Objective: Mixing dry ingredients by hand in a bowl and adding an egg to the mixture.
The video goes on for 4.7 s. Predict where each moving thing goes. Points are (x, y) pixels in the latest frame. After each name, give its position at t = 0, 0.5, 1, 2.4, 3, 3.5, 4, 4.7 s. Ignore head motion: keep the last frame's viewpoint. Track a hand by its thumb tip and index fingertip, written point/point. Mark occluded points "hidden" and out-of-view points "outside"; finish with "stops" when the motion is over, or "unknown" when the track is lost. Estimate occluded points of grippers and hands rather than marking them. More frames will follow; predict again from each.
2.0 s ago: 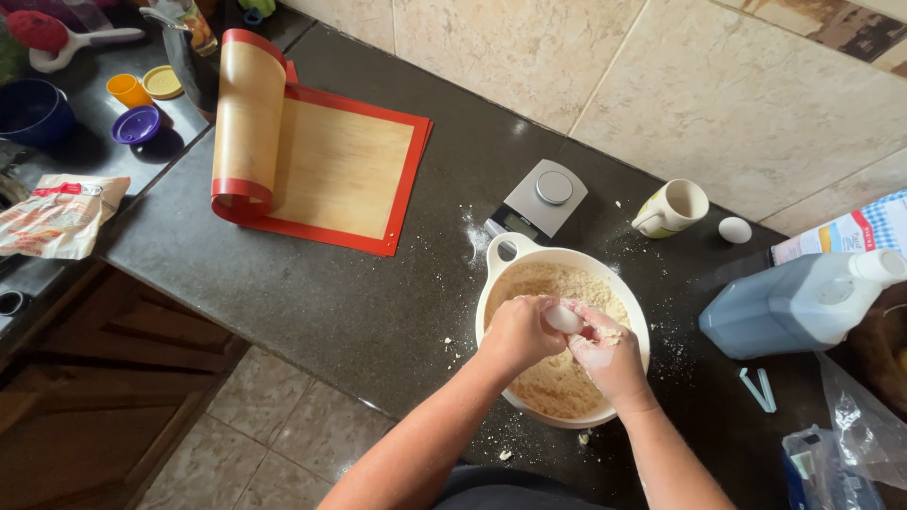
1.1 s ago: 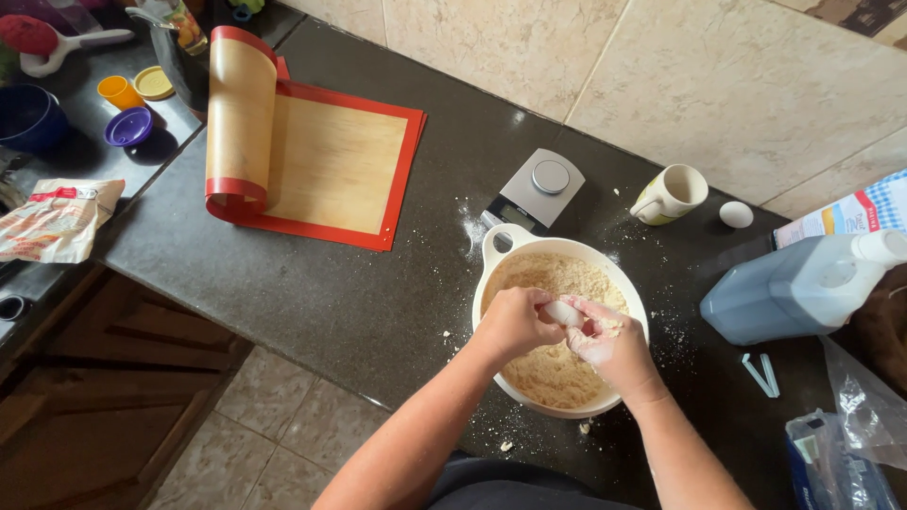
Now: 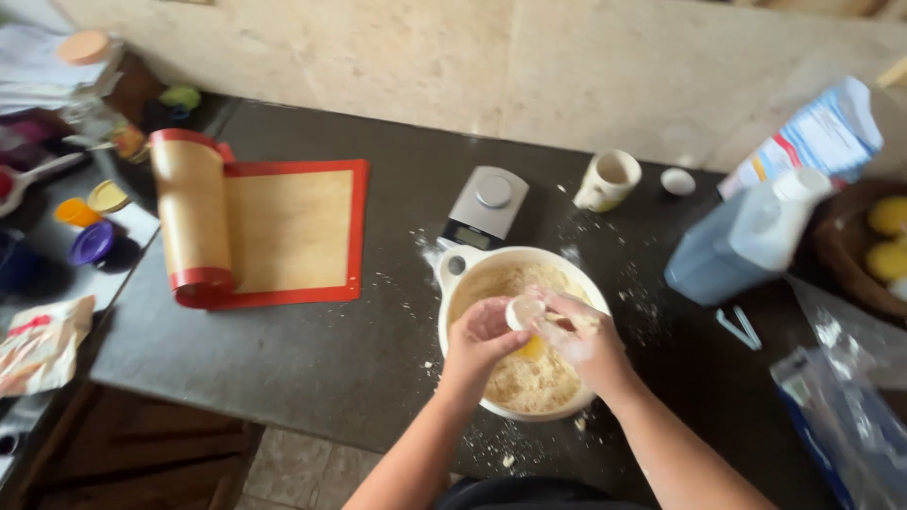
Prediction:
white egg: (526, 312) (837, 374) (883, 461) stops
white egg: (677, 181) (677, 181) (677, 181) (645, 328) (525, 325) (525, 327) (527, 320) (532, 310)
left hand: (540, 338)/(518, 303) (496, 333)/(486, 303) (495, 339)/(487, 320) (498, 336)/(493, 317) (523, 345)/(517, 313) (525, 343)/(519, 316) (523, 337)/(517, 310) (524, 328)/(526, 302)
right hand: (524, 324)/(532, 293) (822, 375)/(831, 362) (756, 334)/(765, 315) (627, 336)/(652, 306) (539, 341)/(534, 308) (535, 344)/(532, 312) (539, 329)/(536, 301) (539, 322)/(539, 295)

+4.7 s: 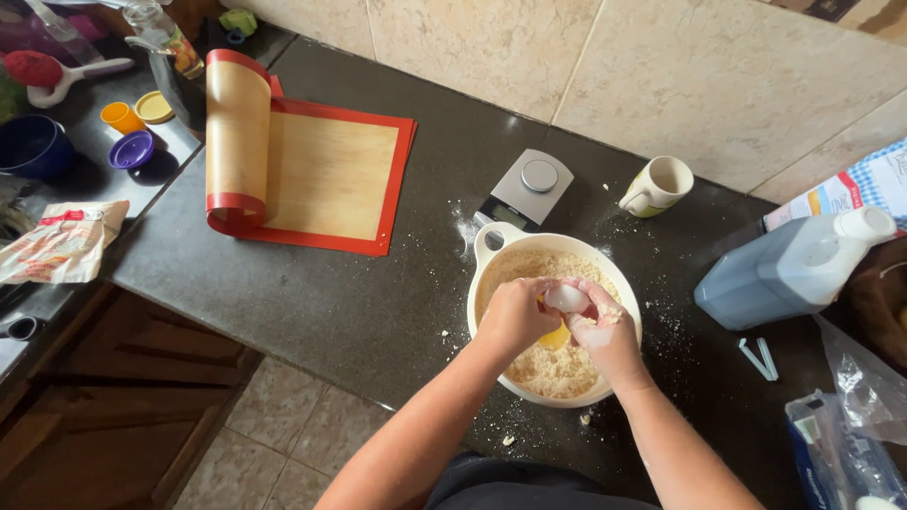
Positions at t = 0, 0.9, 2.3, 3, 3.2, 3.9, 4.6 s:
white egg: (565, 297) (572, 294) (632, 278) (650, 275) (650, 276) (661, 277) (669, 279)
left hand: (553, 314)/(560, 289) (553, 309)/(563, 280) (559, 314)/(562, 319) (554, 317)/(555, 320) (548, 315)/(550, 321) (553, 316)/(552, 322) (546, 313)/(544, 314)
right hand: (569, 311)/(574, 284) (572, 311)/(579, 283) (621, 298)/(636, 262) (626, 300)/(639, 266) (625, 300)/(639, 265) (629, 304)/(638, 274) (628, 304)/(634, 273)

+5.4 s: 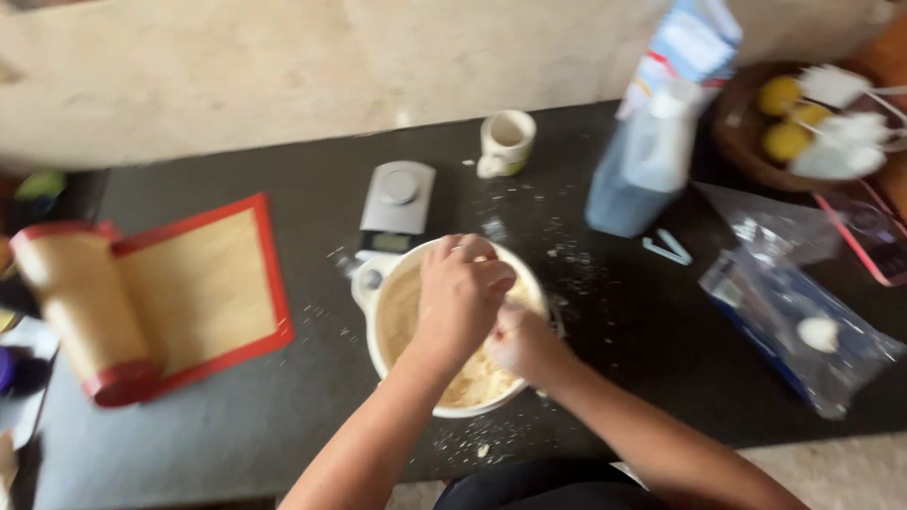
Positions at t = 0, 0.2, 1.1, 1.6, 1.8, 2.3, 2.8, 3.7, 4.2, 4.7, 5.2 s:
white egg: (473, 324) (470, 333) (501, 327) (481, 325) (459, 333) (429, 322) (437, 306) (439, 312) (441, 314) (461, 310) hidden
left hand: (508, 286)/(507, 285) (722, 290)/(721, 294) (731, 306)/(742, 303) (475, 253)/(479, 244) (452, 336)/(445, 311) (448, 319)/(444, 306) (453, 308)/(452, 298) (454, 314)/(455, 316) (450, 318)/(456, 310) (427, 309)/(441, 298) (395, 308)/(414, 310)
right hand: (489, 334)/(487, 326) (549, 318)/(547, 307) (622, 302)/(617, 280) (474, 327)/(460, 299) (473, 335)/(457, 304) (452, 321)/(439, 298) (463, 315)/(452, 288) (452, 314)/(449, 293) (464, 309)/(453, 287) (481, 308)/(465, 290) (484, 272)/(441, 276)

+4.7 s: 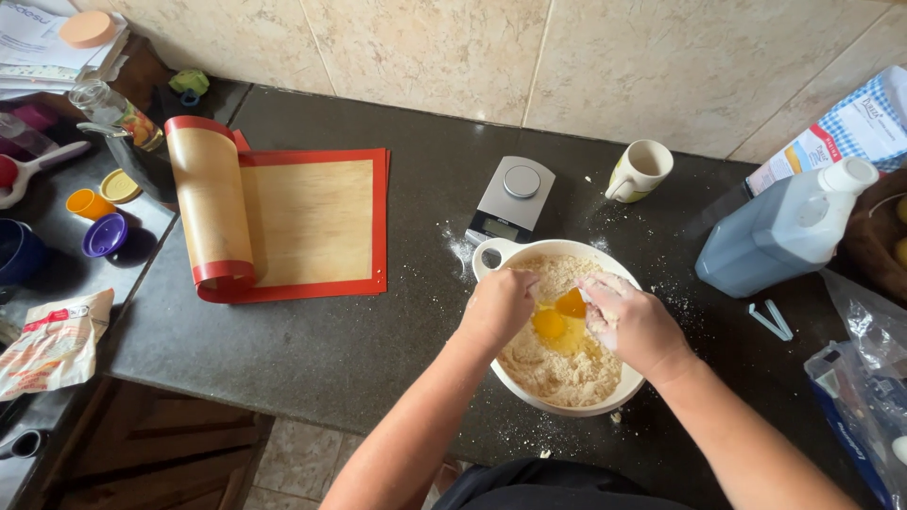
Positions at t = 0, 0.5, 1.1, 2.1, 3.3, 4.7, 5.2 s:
white egg: (590, 302) hidden hidden (894, 415) stops
white screw cap: (853, 173) (853, 173) (853, 173) (853, 173) (853, 173) (853, 173) (821, 172)
left hand: (522, 296)/(535, 291) (510, 283)/(526, 291) (520, 279)/(532, 291) (848, 378)/(853, 383) (740, 355)/(741, 360) (538, 341)/(524, 316) (546, 334)/(530, 326)
right hand: (595, 309)/(583, 287) (669, 266)/(626, 257) (749, 277)/(741, 242) (869, 415)/(886, 401) (787, 379)/(801, 366) (855, 257)/(866, 256) (806, 220)/(832, 230)

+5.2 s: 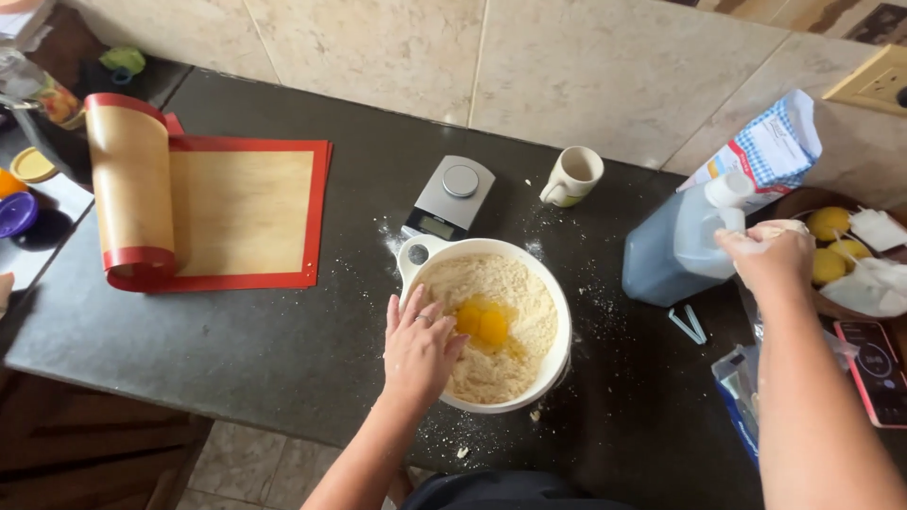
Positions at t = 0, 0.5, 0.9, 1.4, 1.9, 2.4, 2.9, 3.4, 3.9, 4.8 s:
plastic jug of dark liquid: (683, 246) (671, 288) (680, 293) (693, 290) (692, 296) (692, 296) (689, 297) (687, 295) (688, 297) (679, 298)
white screw cap: (733, 187) (696, 231) (687, 232) (673, 237) (673, 241) (671, 243) (680, 240) (686, 238) (685, 241) (674, 239)
left hand: (466, 336)/(453, 327) (505, 322)/(489, 287) (679, 299)/(652, 211) (698, 287)/(638, 199) (702, 286)/(671, 189) (705, 285)/(670, 193) (701, 285)/(669, 195) (704, 284)/(679, 198) (708, 282)/(669, 194) (707, 283)/(672, 192)
right hand: (719, 233)/(742, 243) (710, 253)/(736, 248) (666, 233)/(701, 216) (675, 239)/(696, 227) (667, 259)/(672, 229) (682, 269)/(691, 233) (677, 277)/(667, 220) (721, 248)/(666, 222) (693, 260)/(686, 250) (674, 254)/(676, 219)

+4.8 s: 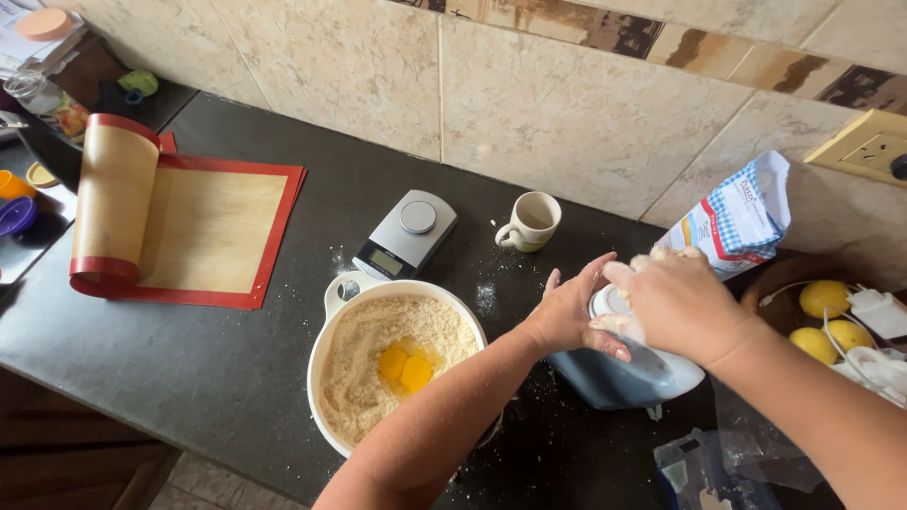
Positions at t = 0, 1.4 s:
plastic jug of dark liquid: (626, 367) (613, 353)
left hand: (630, 360)/(613, 254) (470, 285)/(473, 248)
right hand: (608, 322)/(615, 283) (638, 336)/(660, 329)

